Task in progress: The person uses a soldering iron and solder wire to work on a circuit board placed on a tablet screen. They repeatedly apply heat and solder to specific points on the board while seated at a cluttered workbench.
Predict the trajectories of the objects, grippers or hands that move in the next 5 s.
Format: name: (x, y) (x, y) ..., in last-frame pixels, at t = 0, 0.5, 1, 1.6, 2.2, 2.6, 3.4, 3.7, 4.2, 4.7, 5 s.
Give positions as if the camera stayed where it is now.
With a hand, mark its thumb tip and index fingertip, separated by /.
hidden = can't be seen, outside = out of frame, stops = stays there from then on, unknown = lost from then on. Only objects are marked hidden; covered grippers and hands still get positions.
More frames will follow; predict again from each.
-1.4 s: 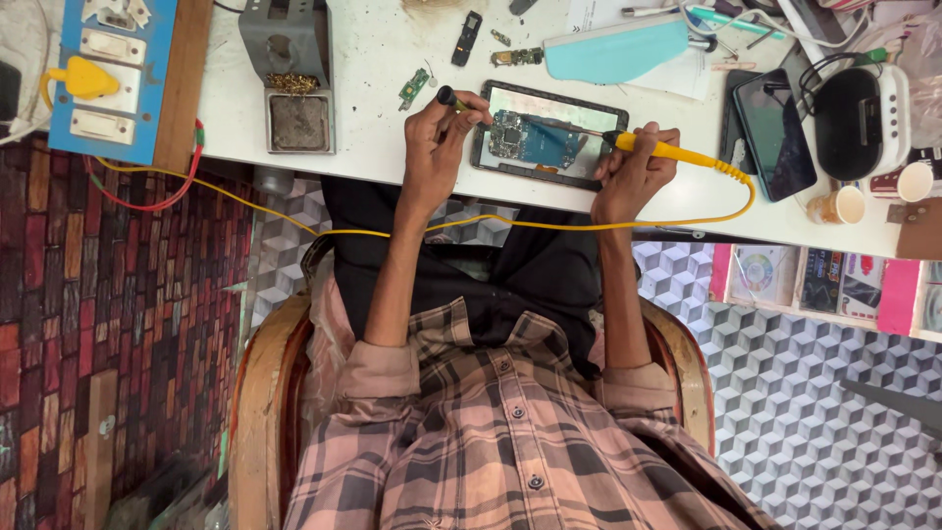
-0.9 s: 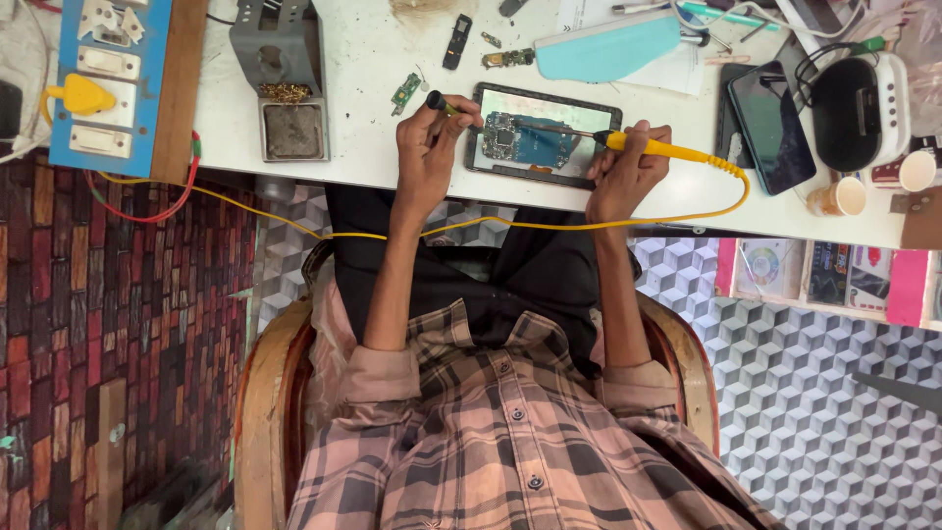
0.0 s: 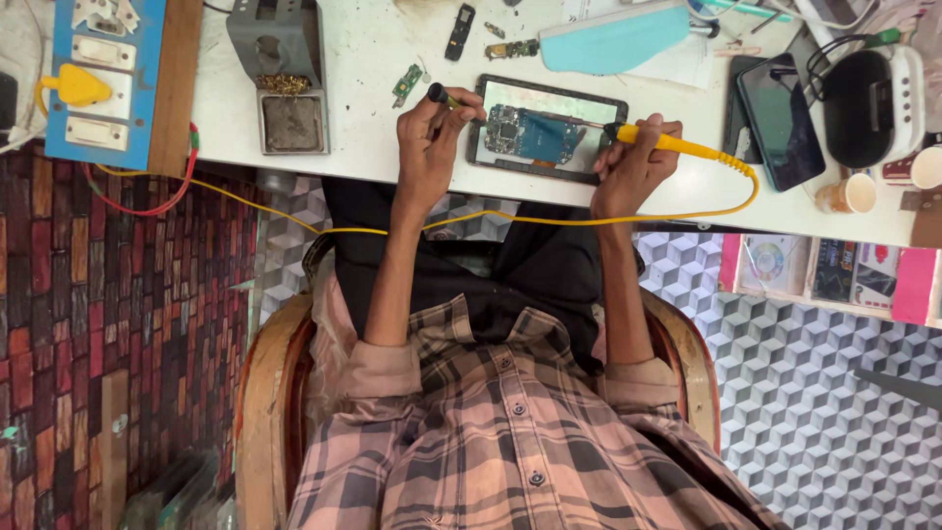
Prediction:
yellow soldering iron: (643, 137) (642, 137) (642, 137) (644, 138) (643, 143) (641, 145) (640, 148) (641, 149) (641, 149) (633, 147) (614, 144)
right hand: (660, 118)/(641, 135) (658, 119)/(640, 135) (657, 118)/(640, 136) (660, 117)/(643, 138) (661, 122)/(644, 141) (660, 125)/(642, 142) (661, 127)/(645, 144) (661, 127)/(644, 145) (660, 129)/(643, 147) (623, 115)/(624, 153) (587, 106)/(600, 147)

